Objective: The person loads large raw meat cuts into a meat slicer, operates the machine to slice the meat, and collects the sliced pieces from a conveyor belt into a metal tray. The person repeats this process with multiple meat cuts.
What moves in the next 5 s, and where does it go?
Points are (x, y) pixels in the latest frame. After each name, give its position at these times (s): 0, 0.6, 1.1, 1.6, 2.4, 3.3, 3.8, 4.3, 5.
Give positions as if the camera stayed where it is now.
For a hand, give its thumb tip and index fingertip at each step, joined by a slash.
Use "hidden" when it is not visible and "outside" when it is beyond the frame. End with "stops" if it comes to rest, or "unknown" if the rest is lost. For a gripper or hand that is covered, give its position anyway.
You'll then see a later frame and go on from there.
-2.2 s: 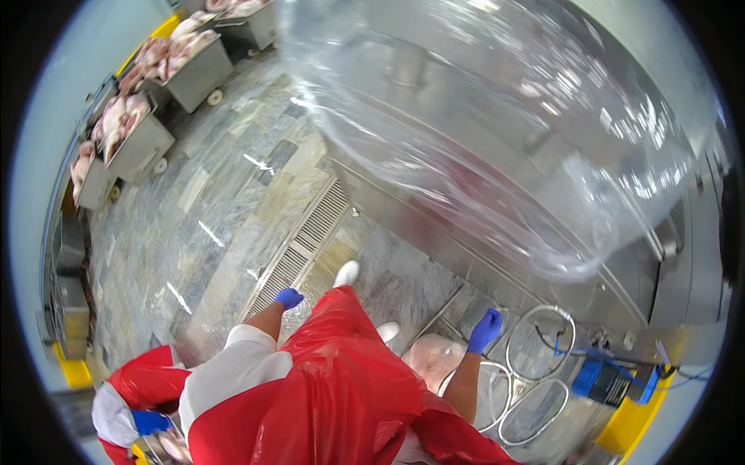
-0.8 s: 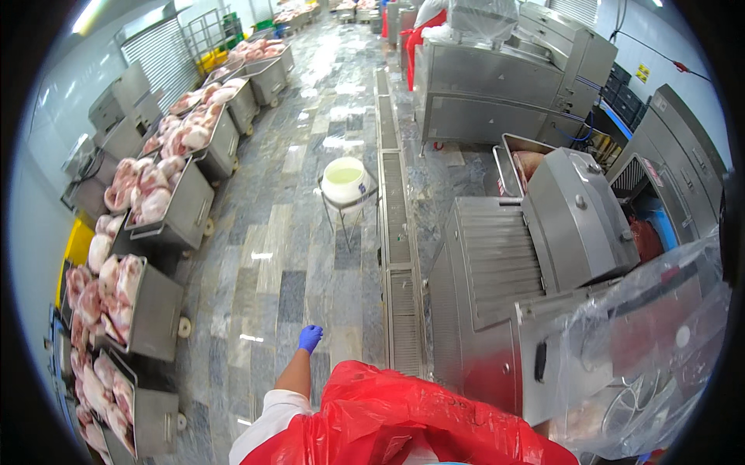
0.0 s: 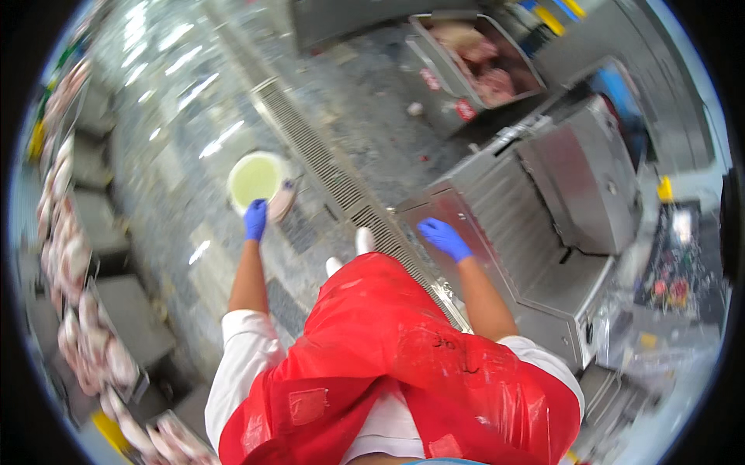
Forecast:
long tapered red meat piece: (605, 122) (605, 122) (605, 122) (605, 122) (605, 122) (598, 162) hidden hidden hidden
small red meat end piece: hidden hidden hidden hidden (588, 175) (588, 175) (588, 175) (588, 175) (601, 149)
left hand: (264, 202)/(265, 202) (266, 206)/(269, 213) (281, 172)/(283, 178) (368, 92)/(373, 89) (384, 80)/(383, 86) (383, 81)/(380, 87) (430, 67)/(427, 73) (421, 71)/(418, 76) (423, 73)/(419, 80)
right hand: (422, 229)/(421, 230) (367, 178)/(372, 183) (307, 152)/(304, 160) (409, 92)/(403, 94) (521, 74)/(521, 80) (584, 134)/(600, 151) (589, 143)/(596, 155) (593, 205)/(593, 215) (603, 168)/(607, 170)

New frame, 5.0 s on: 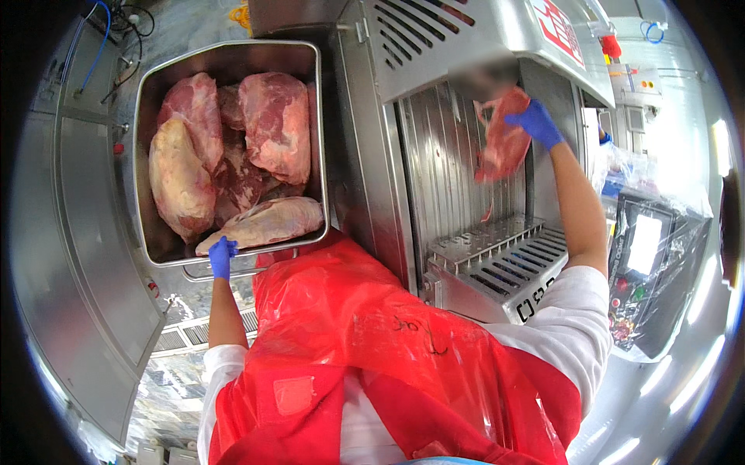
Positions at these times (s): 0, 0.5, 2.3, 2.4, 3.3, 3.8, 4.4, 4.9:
large fat-covered meat cut: (180, 180) (180, 180) (187, 184) (189, 184) (421, 208) (472, 138) (489, 180) (489, 176)
small red meat end piece: (503, 134) (493, 77) hidden hidden hidden hidden hidden hidden
left hand: (223, 235)/(232, 243) (218, 237)/(227, 243) (204, 224)/(191, 215) (204, 223)/(191, 214) (315, 156)/(345, 178) (438, 174)/(427, 148) (488, 175)/(474, 132) (489, 149)/(472, 111)
right hand: (507, 119)/(510, 103) (496, 112)/(498, 98) (175, 133)/(189, 126) (179, 134)/(193, 128) (554, 159)/(540, 160) (489, 81)/(499, 74) (483, 93)/(472, 82) (508, 112)/(499, 106)

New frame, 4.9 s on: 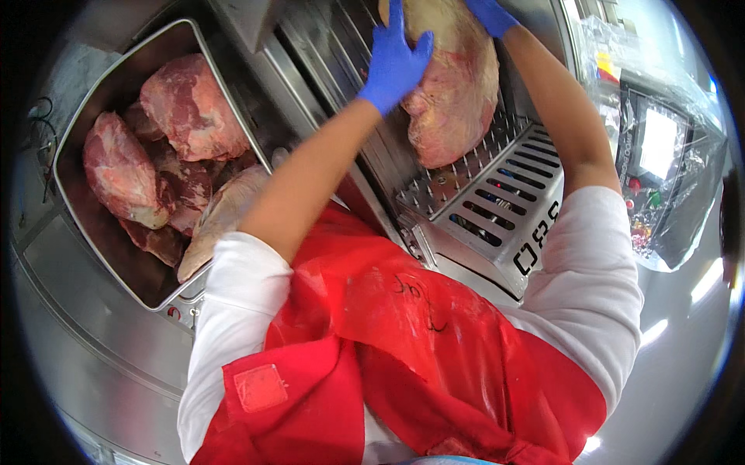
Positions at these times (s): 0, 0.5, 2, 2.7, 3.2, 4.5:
large fat-covered meat cut: (448, 76) (450, 85) (467, 61) stops
left hand: (436, 46)/(397, 4) (427, 17)/outside (174, 218)/(169, 210) (193, 205)/(197, 203) (194, 215)/(194, 208) (202, 225)/(202, 216)
right hand: outside outside (537, 70)/(543, 54) (620, 116)/(646, 123) (622, 94)/(643, 97) (622, 141)/(643, 151)

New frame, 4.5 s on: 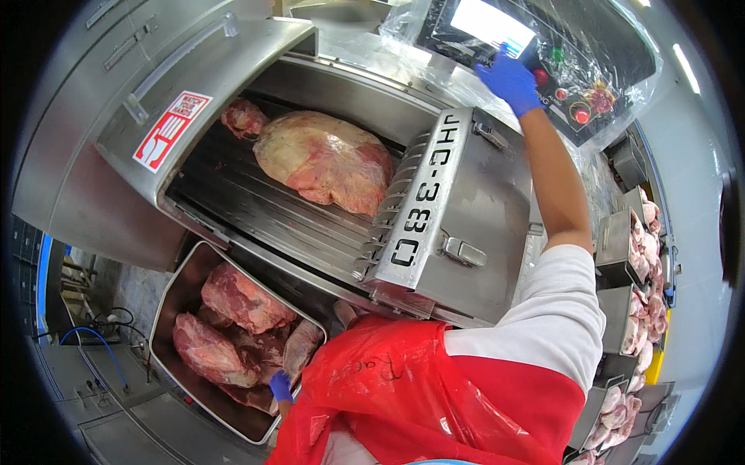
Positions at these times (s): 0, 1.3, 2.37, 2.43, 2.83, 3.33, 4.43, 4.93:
steel cart of whole meat cuts: (236, 341) (232, 360) (234, 353) (234, 352) (237, 339) (224, 347) (199, 316) (199, 316)
left hand: (286, 376)/(284, 370) outside outside outside (216, 447)/(219, 449) (168, 400)/(172, 401) (125, 341)/(128, 343) (103, 283)/(105, 284)
right hand: (477, 67)/(504, 43) (312, 391)/(316, 385) (260, 411)/(268, 410) (258, 407)/(267, 407) (280, 409)/(286, 412) (228, 389)/(231, 388) (153, 294)/(157, 299) (135, 265)/(136, 270)

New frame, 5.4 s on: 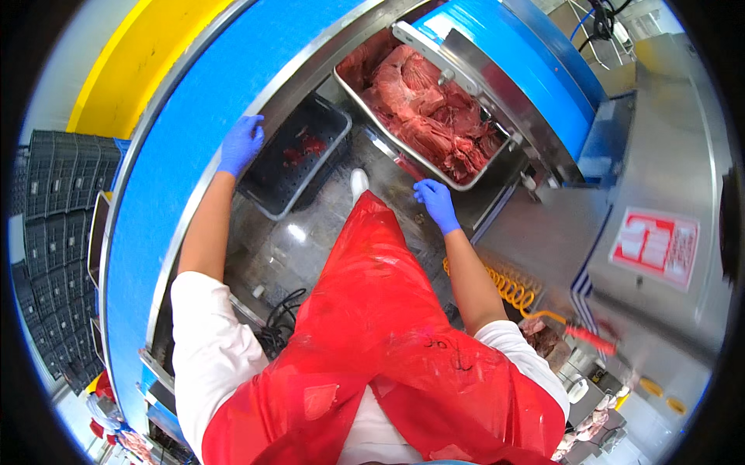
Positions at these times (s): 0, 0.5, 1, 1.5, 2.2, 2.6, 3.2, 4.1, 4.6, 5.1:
bunch of meat slices: (413, 84) (413, 84) (419, 85) (440, 152) (446, 143) (464, 136) stops
left hand: (259, 129)/(259, 122) (258, 139)/(254, 132) (248, 159)/(244, 146) (247, 156)/(245, 141) (243, 151)/(241, 139) (246, 145)/(244, 135) (265, 126)/(257, 125) (268, 114)/(259, 116) (270, 108)/(257, 114) (284, 79)/(274, 91)
right hand: (418, 185)/(413, 189) (397, 100)/(394, 106) (406, 77)/(405, 86) (461, 168)/(465, 168) (477, 140)/(484, 145) (462, 165)/(464, 167) (436, 184)/(437, 187) (640, 371)/(652, 359) (638, 366)/(646, 357) (606, 257)/(609, 250)

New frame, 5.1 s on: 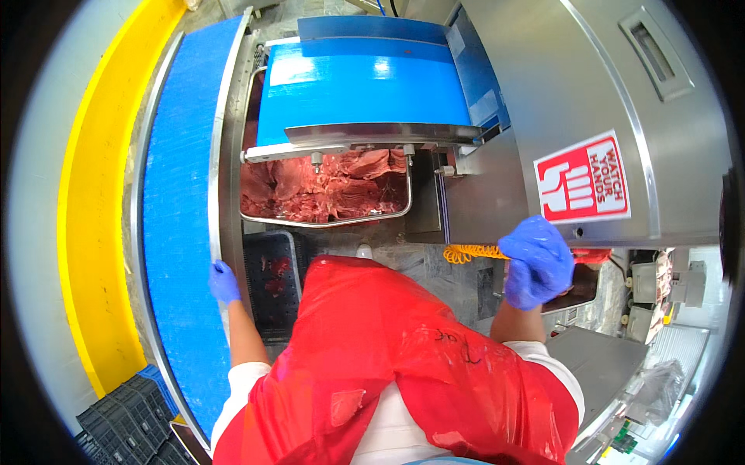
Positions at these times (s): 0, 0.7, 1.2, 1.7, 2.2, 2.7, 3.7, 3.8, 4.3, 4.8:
clear hinged guard flap: (475, 72) (475, 72) (475, 72) (463, 67) (481, 36) (480, 35) (476, 41) (476, 40) (480, 42) (471, 34)
left hand: (218, 259)/(220, 271) (219, 197)/(220, 207) (220, 198)/(220, 208) (222, 197)/(221, 207) (223, 196)/(223, 206) (223, 196)/(223, 205) (216, 182)/(216, 189) (216, 172)/(216, 178) (362, 53)/(366, 46) (421, 59)/(426, 49)
right hand: (526, 257)/(525, 249) (681, 263)/(686, 258) (470, 138)/(471, 134) (486, 123)/(490, 113) (494, 96)/(507, 87) (495, 96)/(509, 87) (507, 82)/(495, 70) (507, 83)/(495, 71) (505, 84)/(492, 72) (508, 91)/(492, 75)

